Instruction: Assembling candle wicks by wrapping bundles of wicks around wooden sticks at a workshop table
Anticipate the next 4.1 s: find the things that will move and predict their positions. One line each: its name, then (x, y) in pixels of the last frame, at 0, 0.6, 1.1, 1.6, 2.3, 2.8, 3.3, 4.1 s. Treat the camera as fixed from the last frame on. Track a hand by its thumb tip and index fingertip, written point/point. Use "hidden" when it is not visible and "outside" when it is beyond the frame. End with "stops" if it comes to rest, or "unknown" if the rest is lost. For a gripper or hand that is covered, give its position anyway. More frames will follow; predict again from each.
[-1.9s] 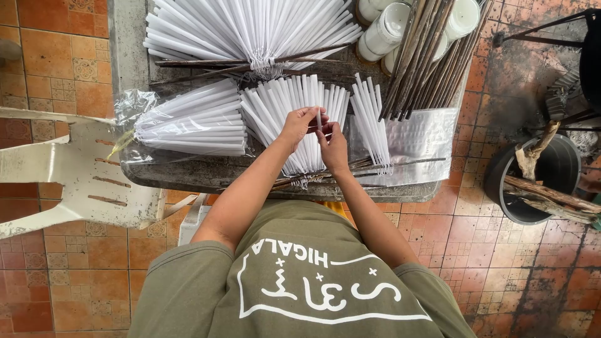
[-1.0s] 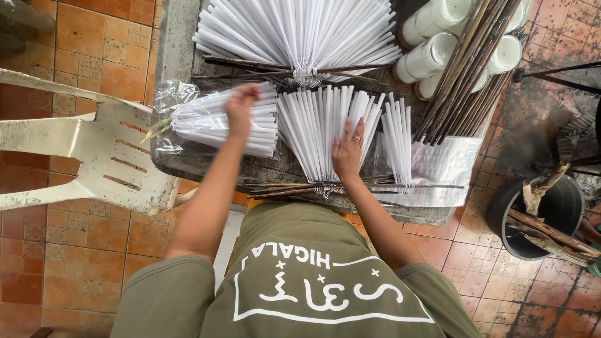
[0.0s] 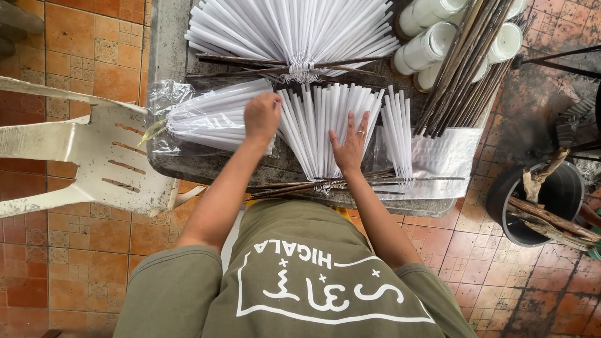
left hand: (278, 104)/(280, 104) (279, 101)/(290, 93) (318, 123)/(321, 104) (292, 105)/(289, 101) (307, 118)/(305, 110) (298, 114)/(301, 110) (293, 109)/(298, 107) (298, 113)/(299, 108)
right hand: (329, 131)/(349, 112) (336, 129)/(357, 113) (324, 139)/(339, 119) (323, 140)/(342, 117) (322, 140)/(340, 116) (321, 141)/(339, 117) (330, 127)/(344, 111) (338, 102)/(344, 98)

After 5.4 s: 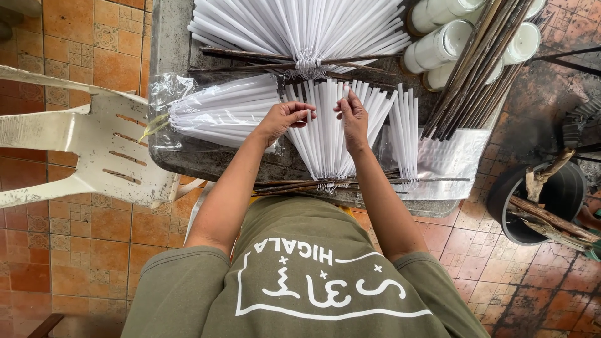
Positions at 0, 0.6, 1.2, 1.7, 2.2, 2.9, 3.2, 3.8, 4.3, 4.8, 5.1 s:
left hand: (310, 112)/(313, 108) (302, 102)/(303, 98) (292, 108)/(300, 100) (191, 65)/(176, 49) (321, 98)/(321, 88) (322, 97)/(326, 94) (296, 76)/(303, 80) (188, 84)/(192, 79) (318, 104)/(320, 95) (317, 97)/(320, 99) (313, 98)/(315, 88)
right hand: (343, 100)/(347, 86) (301, 133)/(303, 121) (301, 133)/(299, 125) (329, 110)/(335, 107) (320, 116)/(326, 112) (318, 119)/(325, 115) (329, 117)/(335, 112) (318, 111)/(327, 106) (318, 118)/(321, 113) (317, 122)/(320, 118) (317, 123)/(319, 118)

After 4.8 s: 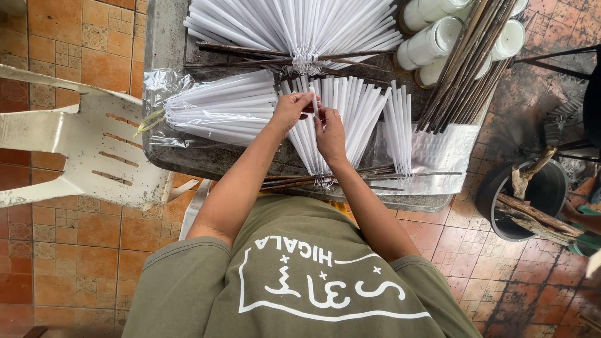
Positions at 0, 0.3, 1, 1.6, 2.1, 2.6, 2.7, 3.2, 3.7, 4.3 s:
dark wooden stick strung with white candles: hidden hidden hidden (322, 181) (346, 183) (350, 184) (341, 176) (338, 162) hidden (337, 213)
brown wooden candle-hanging stick: hidden hidden hidden hidden hidden (336, 188) (341, 174) (320, 171) (395, 124) (497, 126)
thin stick with a small bunch of white candles: (399, 132) (399, 132) (399, 132) (399, 132) (399, 132) (415, 148) (421, 152) (482, 238) stops
left hand: (315, 93)/(318, 95) (312, 94)/(313, 84) (293, 79)/(299, 80) (304, 167)/(306, 162) (319, 190)/(315, 179) (312, 183)/(292, 182) (311, 180)/(289, 182) (331, 162)/(333, 155) outside (316, 206)/(305, 197)
right hand: (315, 118)/(318, 113) (315, 118)/(317, 114) (316, 119)/(318, 115) (365, 178)/(362, 170) (380, 193)/(380, 189) (400, 188)/(399, 186) (400, 190)/(399, 185) (330, 168)/(331, 165) (400, 143)/(399, 136) (530, 159)/(535, 151)

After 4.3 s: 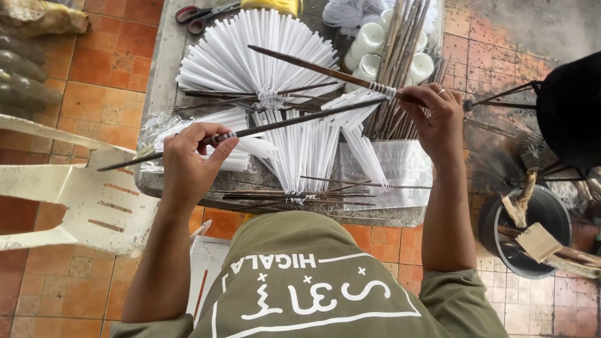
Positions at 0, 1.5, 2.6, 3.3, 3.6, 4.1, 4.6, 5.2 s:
dark wooden stick strung with white candles: (246, 132) (250, 127) (274, 101) (269, 102) (266, 97) (263, 98) (267, 96) (268, 98)
brown wooden candle-hanging stick: (380, 89) (370, 111) (357, 125) (349, 110) (344, 105) (343, 105) (345, 110) (341, 116)
single thin white candle: hidden hidden hidden hidden (345, 133) (331, 162) (358, 122) (507, 104)
left hand: (236, 139)/(228, 132) (250, 127)/(233, 126) (282, 149)/(262, 115) (267, 107)/(282, 91) (264, 103)/(278, 86) (262, 101)/(276, 85) (266, 104)/(279, 89) (268, 107)/(282, 94)
right hand: (400, 101)/(400, 93) (390, 110)/(393, 105) (375, 131)/(380, 124) (338, 124)/(345, 126) (337, 125)/(341, 130) (331, 143)/(323, 138) (338, 122)/(342, 129) (401, 108)/(393, 108)

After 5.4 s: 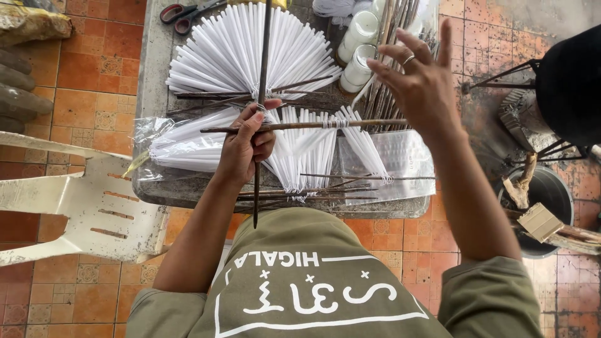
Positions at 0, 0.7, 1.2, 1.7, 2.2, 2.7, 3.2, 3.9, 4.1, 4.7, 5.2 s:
dark wooden stick strung with white candles: (262, 101) (268, 119) (246, 129) (254, 127) (242, 123) (320, 119) (325, 107) (326, 106) (326, 104) (332, 111) (320, 126)
brown wooden candle-hanging stick: (338, 124) (355, 108) (395, 84) (404, 86) (405, 98) (341, 99) (429, 172) (427, 92) (412, 54) hidden hidden
single thin white candle: (362, 92) (331, 95) hidden hidden hidden hidden hidden hidden hidden hidden hidden
left hand: (261, 114)/(278, 103) (251, 133)/(255, 122) (233, 136)/(226, 139) (237, 134)/(227, 135) (248, 124)/(235, 124) (291, 142)/(289, 134) (301, 149)/(302, 143) (305, 160)/(308, 160) (307, 160)/(312, 160) (310, 142)/(318, 129) (298, 150)/(298, 132)
right hand: (380, 72)/(371, 64) (376, 111)/(376, 101) (426, 87)/(422, 80) (438, 91)/(442, 92) (421, 100)/(426, 94) (373, 117)/(369, 112) (443, 186)/(446, 176) (423, 85)/(439, 64) (410, 59)/(420, 29) (329, 130)/(321, 87) (317, 143)/(315, 130)

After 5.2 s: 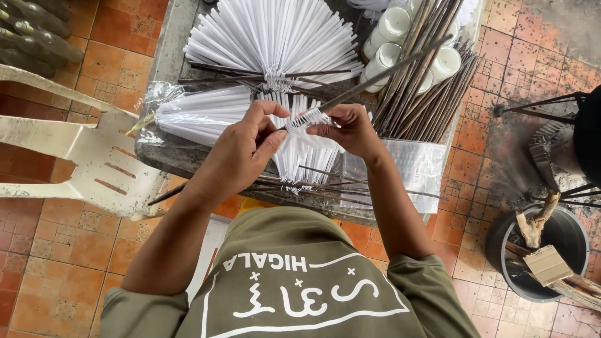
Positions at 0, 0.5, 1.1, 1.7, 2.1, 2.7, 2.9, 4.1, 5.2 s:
dark wooden stick strung with white candles: (310, 115) (280, 124) (239, 121) (215, 128) (208, 119) (201, 115) (202, 114) (323, 133) (309, 92)
brown wooden candle-hanging stick: hidden (303, 188) (330, 97) (377, 99) (365, 100) (359, 115) (355, 108) (386, 137) (438, 37)
left hand: (278, 135)/(282, 115) (254, 136)/(258, 130) (192, 130)/(195, 123) (210, 126)/(195, 125) (212, 117)/(198, 114) (228, 116)/(210, 113) (223, 112)/(208, 112) (302, 139)/(297, 135) (293, 103)/(309, 82)
right hand: (308, 133)/(308, 119) (304, 194)/(309, 184) (341, 124)/(339, 120) (425, 106)/(437, 103) (414, 103)/(426, 100) (399, 116)/(402, 108) (402, 114)/(402, 105) (432, 145)/(433, 140) (358, 84)/(382, 75)

